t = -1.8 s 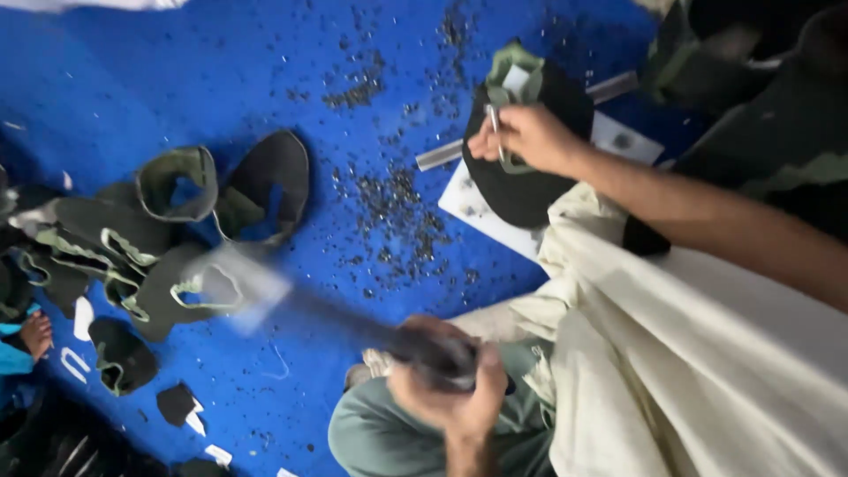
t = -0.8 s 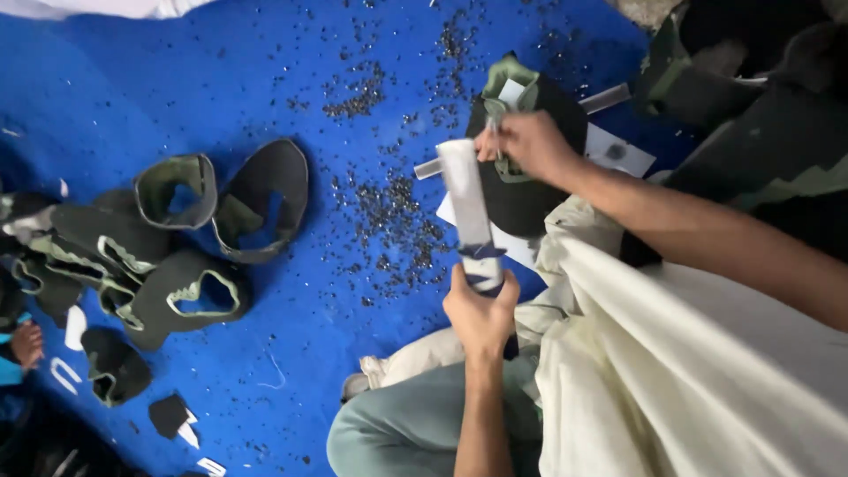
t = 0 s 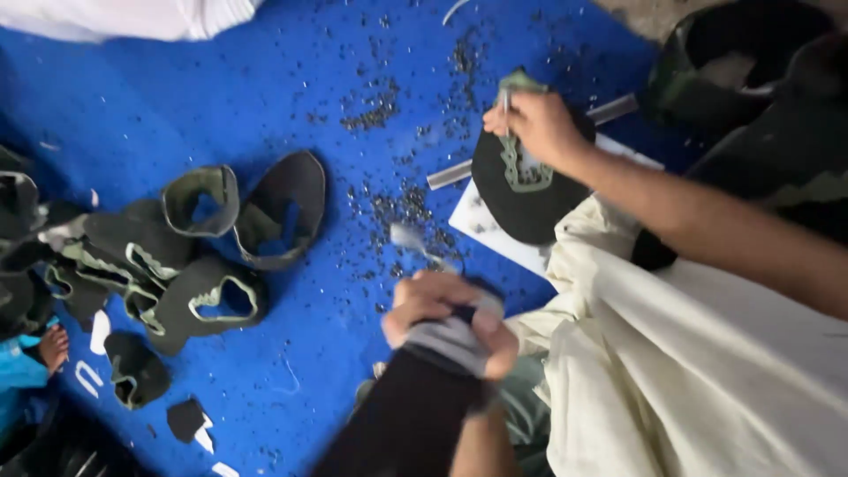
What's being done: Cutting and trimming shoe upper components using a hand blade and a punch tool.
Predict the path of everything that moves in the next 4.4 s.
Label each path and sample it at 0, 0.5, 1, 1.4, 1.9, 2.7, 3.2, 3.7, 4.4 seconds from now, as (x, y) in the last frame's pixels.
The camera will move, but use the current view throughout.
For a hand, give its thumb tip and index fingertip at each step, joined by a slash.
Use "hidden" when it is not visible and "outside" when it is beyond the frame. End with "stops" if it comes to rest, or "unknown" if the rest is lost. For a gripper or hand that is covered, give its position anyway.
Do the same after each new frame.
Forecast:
flat metal blade with cloth-wrapped handle: (417, 397) (334, 392) (493, 341) (512, 333) stops
small metal punch: (506, 109) (497, 93) (655, 27) (712, 77) (559, 253) (603, 166) (629, 116) hidden hidden
black shoe upper with green trim: (530, 166) (530, 166) (530, 166) (530, 156) (84, 219) (242, 366) stops
black shoe upper with green trim: (729, 69) (729, 69) (729, 69) (709, 48) (508, 219) (534, 149) (505, 104) (522, 84) (524, 163)
left hand: (496, 274)/(460, 270) (478, 285)/(436, 280) (510, 359)/(480, 351) (503, 171)/(463, 167) (450, 243)/(437, 226) (496, 207)/(516, 176) (473, 192)/(446, 175) (477, 129)/(459, 103) (525, 238)/(531, 204)
right hand: (498, 106)/(494, 110) (492, 94)/(488, 98) (628, 42)/(612, 46) (678, 87)/(700, 65) (573, 250)/(552, 236) (585, 169)/(539, 138) (638, 128)/(619, 108) (551, 121)/(539, 46) (578, 207)/(556, 179)

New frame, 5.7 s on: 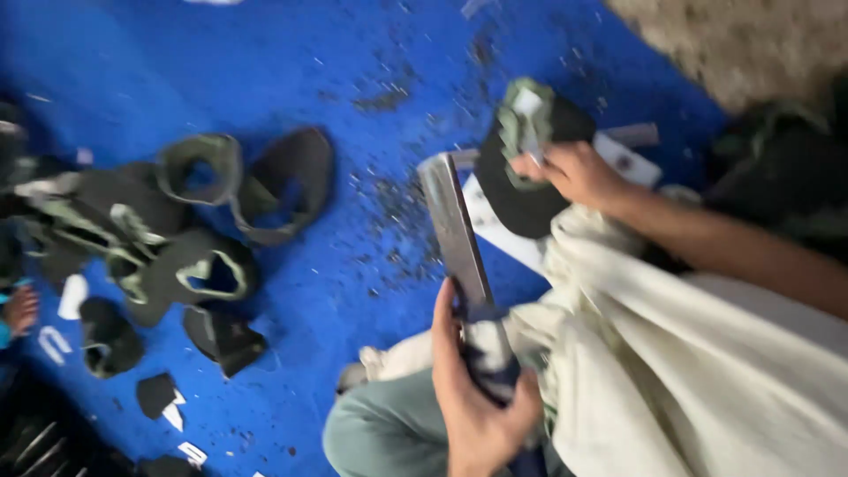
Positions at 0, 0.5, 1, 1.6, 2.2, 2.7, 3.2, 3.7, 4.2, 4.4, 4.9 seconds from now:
flat metal blade with cloth-wrapped handle: (474, 298) hidden hidden (482, 248) (517, 226) (469, 256) (448, 311) (434, 321) (433, 260) (374, 410) (456, 282)
small metal punch: (537, 156) (532, 168) (535, 147) (540, 113) (530, 128) (521, 140) (527, 103) (521, 100) (501, 141) (499, 139) (496, 148)
right hand: (541, 174)/(530, 170) (528, 172)/(522, 160) (532, 169)/(527, 151) (537, 113)/(532, 122) (528, 150)/(517, 143) (524, 137)/(517, 136) (521, 106)/(513, 103) (516, 94)/(510, 95) (503, 125)/(496, 130) (492, 160)/(490, 165) (489, 150)/(483, 150)

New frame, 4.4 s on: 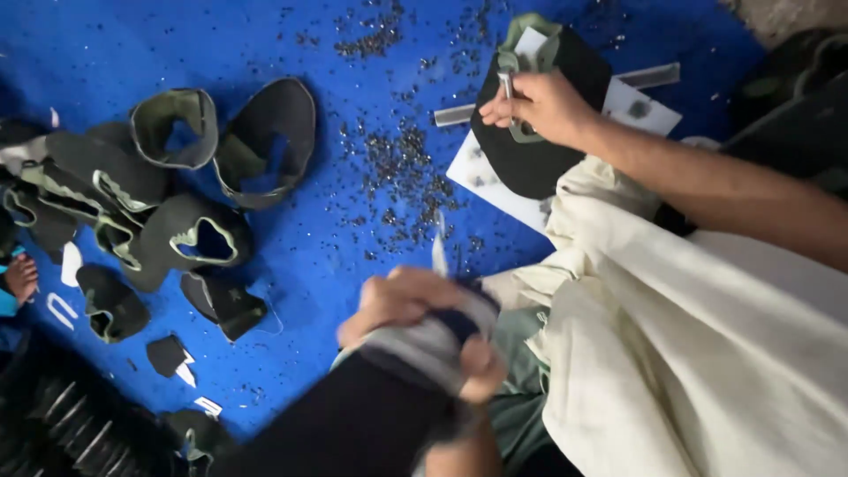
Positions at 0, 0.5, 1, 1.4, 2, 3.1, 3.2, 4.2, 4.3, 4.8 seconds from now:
flat metal blade with cloth-wrapped handle: (378, 404) (462, 260) (496, 182) (440, 264) (413, 271) hidden hidden (538, 302) (538, 302) (507, 245)
small metal punch: (509, 93) (506, 103) (504, 80) (503, 61) (499, 35) outside outside hidden hidden (545, 96)
black shoe upper with green trim: hidden hidden hidden hidden hidden outside (609, 35) (536, 118) (535, 113) (540, 99)
left hand: (503, 308)/(436, 291) (517, 245)/(472, 242) (521, 219)/(480, 209) (513, 220)/(470, 211) (485, 212)/(447, 206) (505, 201)/(475, 173) (532, 201)/(512, 162) (525, 212)/(542, 165) (550, 233)/(557, 179) (557, 275)/(508, 232)
right hand: (501, 117)/(498, 122) (498, 106)/(491, 106) (506, 84)/(499, 83) (502, 58)/(498, 66) (501, 56)/(493, 55) (558, 8)/outside (558, 8)/outside (627, 154)/(576, 134) (611, 145)/(579, 133) (540, 101)/(533, 101)

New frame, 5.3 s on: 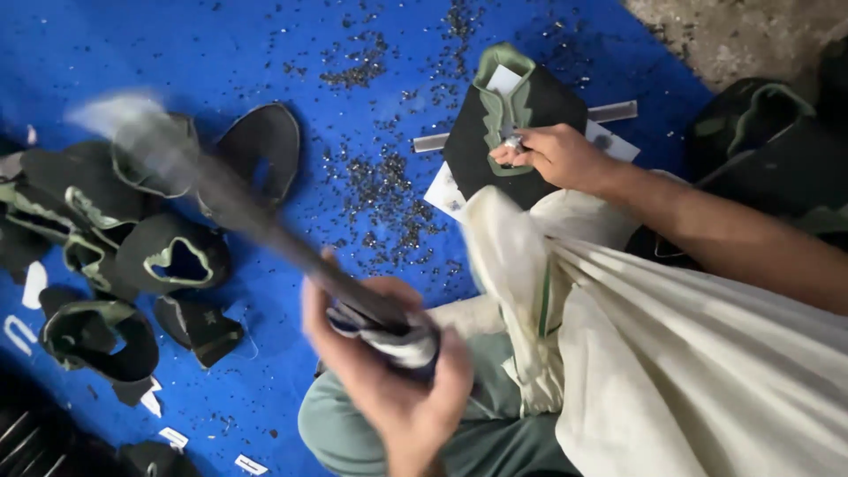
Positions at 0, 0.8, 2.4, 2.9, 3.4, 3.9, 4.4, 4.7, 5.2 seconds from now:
flat metal blade with cloth-wrapped handle: (325, 278) (488, 242) (453, 305) (453, 305) (453, 305) (453, 305) (454, 302) (453, 275) (494, 233)
small metal punch: (514, 144) (521, 161) (538, 127) (535, 123) (531, 120) (544, 108) (522, 118) (513, 138) (533, 117)
left hand: (470, 327)/(371, 260) (502, 282)/(465, 268) outside/(598, 456) unknown
right hand: (519, 156)/(505, 154) (522, 160)/(514, 156) (528, 130)/(522, 133) (528, 128)/(522, 129) (521, 128)/(518, 131) (536, 109)/(528, 115) (516, 133)/(511, 135) (516, 145)/(507, 144) (521, 134)/(508, 128)

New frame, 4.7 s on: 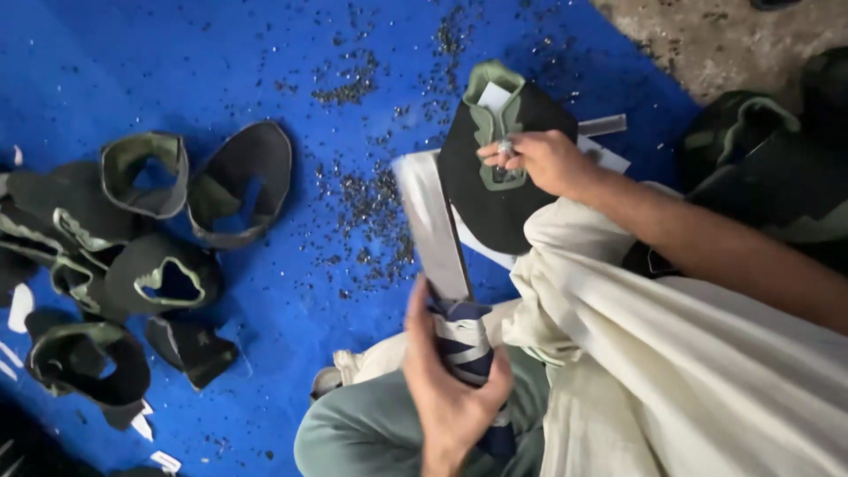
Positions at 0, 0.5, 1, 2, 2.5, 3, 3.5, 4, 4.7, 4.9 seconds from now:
flat metal blade with cloth-wrapped handle: (450, 291) (490, 247) (381, 426) (429, 221) (444, 226) (401, 424) (377, 425) (335, 411) (463, 203) (397, 234)
small metal punch: (506, 151) (526, 129) (507, 122) (516, 57) (550, 27) (476, 152) (477, 132) (479, 113) (486, 77) (489, 66)
left hand: (497, 350)/(420, 287) (516, 286)/(483, 275) (491, 336)/(418, 319) (492, 255)/(458, 248) (491, 266)/(461, 259) (473, 339)/(433, 324) (462, 317)/(407, 306) (459, 291)/(413, 297) (476, 243)/(447, 246) (471, 259)/(430, 255)
right hand: (509, 158)/(501, 157) (514, 147)/(501, 140) (504, 130)/(497, 133) (507, 72)/(500, 82) (514, 62)/(510, 65) (470, 166)/(467, 167) (469, 138)/(466, 141) (468, 114)/(465, 121) (469, 117)/(465, 116) (472, 83)/(466, 90)

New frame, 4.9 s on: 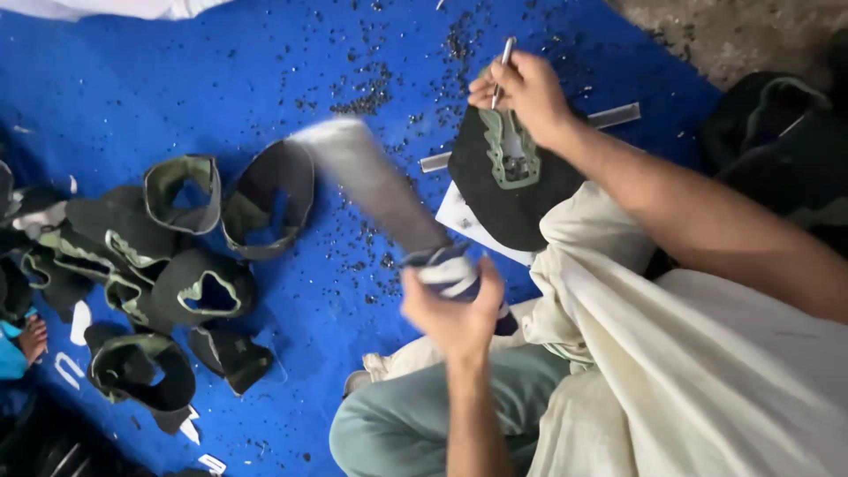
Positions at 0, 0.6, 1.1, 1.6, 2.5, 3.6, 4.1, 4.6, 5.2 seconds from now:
flat metal blade with cloth-wrapped handle: (417, 238) (467, 315) (500, 318) (500, 318) (500, 318) (485, 331) (453, 376) (380, 331) (449, 260)
small metal punch: (502, 69) (601, 18) (563, 69) outside hidden (519, 143) (522, 177) (528, 128) (524, 111)
black shoe upper with green trim: (514, 162) (514, 162) (534, 114) (122, 285) (211, 394) stops
black shoe upper with green trim: hidden outside outside outside (515, 100) (518, 160) stops
left hand: (491, 260)/(451, 258) (496, 347)/(457, 330) (483, 136)/(440, 120) (423, 264)/(399, 255) (471, 159)/(491, 138) (512, 375)/(463, 322) (520, 312)/(478, 288) (522, 345)/(464, 327) (515, 300)/(476, 288)
right hand: (486, 87)/(481, 94) (568, 36)/(560, 34) (564, 75)/(562, 81) outside (562, 98)/(527, 76) (519, 155)/(515, 158) (522, 179)/(506, 171) (521, 131)/(516, 136) (521, 107)/(514, 113)

